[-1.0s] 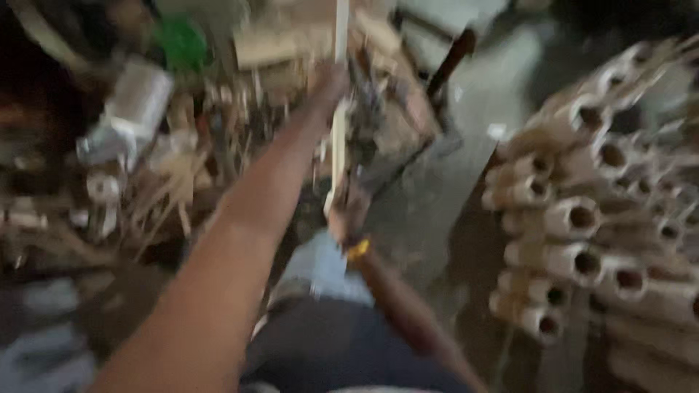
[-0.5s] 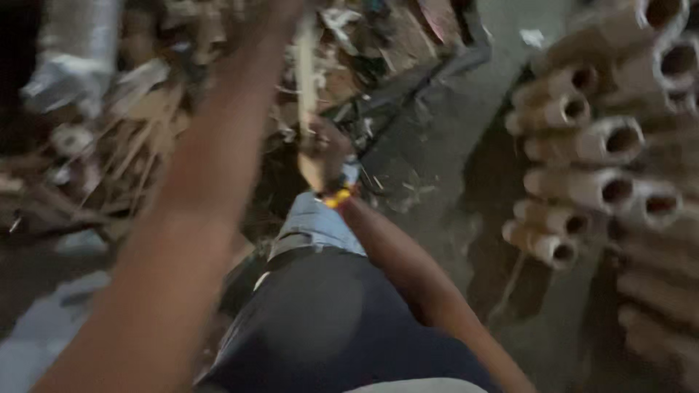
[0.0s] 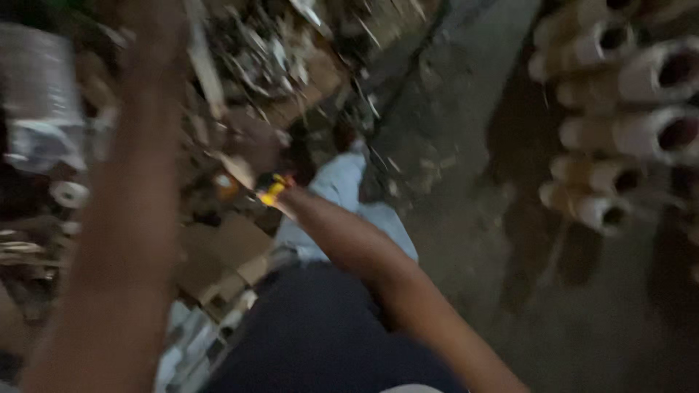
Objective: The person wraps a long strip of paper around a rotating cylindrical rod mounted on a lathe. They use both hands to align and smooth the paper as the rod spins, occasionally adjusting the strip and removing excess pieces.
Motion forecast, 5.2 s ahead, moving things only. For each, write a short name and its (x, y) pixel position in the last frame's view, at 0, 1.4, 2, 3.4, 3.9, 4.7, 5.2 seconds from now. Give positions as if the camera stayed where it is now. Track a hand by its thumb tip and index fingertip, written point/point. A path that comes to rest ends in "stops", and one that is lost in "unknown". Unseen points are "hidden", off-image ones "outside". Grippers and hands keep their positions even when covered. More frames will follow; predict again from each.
long white paper strip: (208, 74) outside outside outside outside outside outside
right hand: (218, 119)/(215, 106) (183, 20)/(185, 25) (229, 7)/(229, 6) outside outside outside outside

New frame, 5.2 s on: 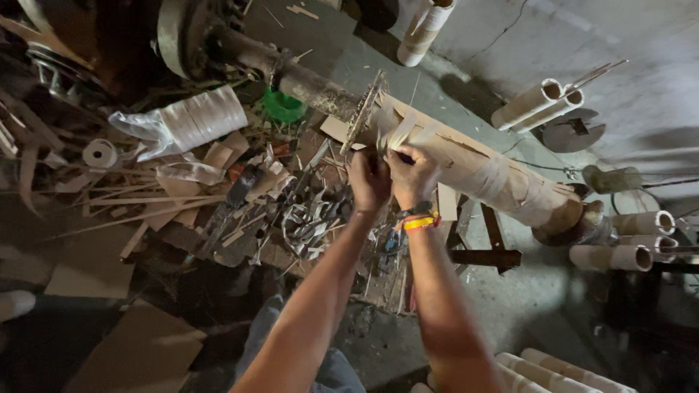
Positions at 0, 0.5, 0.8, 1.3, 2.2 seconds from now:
left hand: (380, 155)/(375, 149) (387, 146)/(390, 138) (384, 156)/(384, 144) (383, 143)/(378, 146) (375, 158)/(365, 150)
right hand: (391, 151)/(396, 149) (391, 149)/(389, 145) (390, 143)/(390, 150) (393, 140)/(391, 139) (388, 165)/(381, 146)

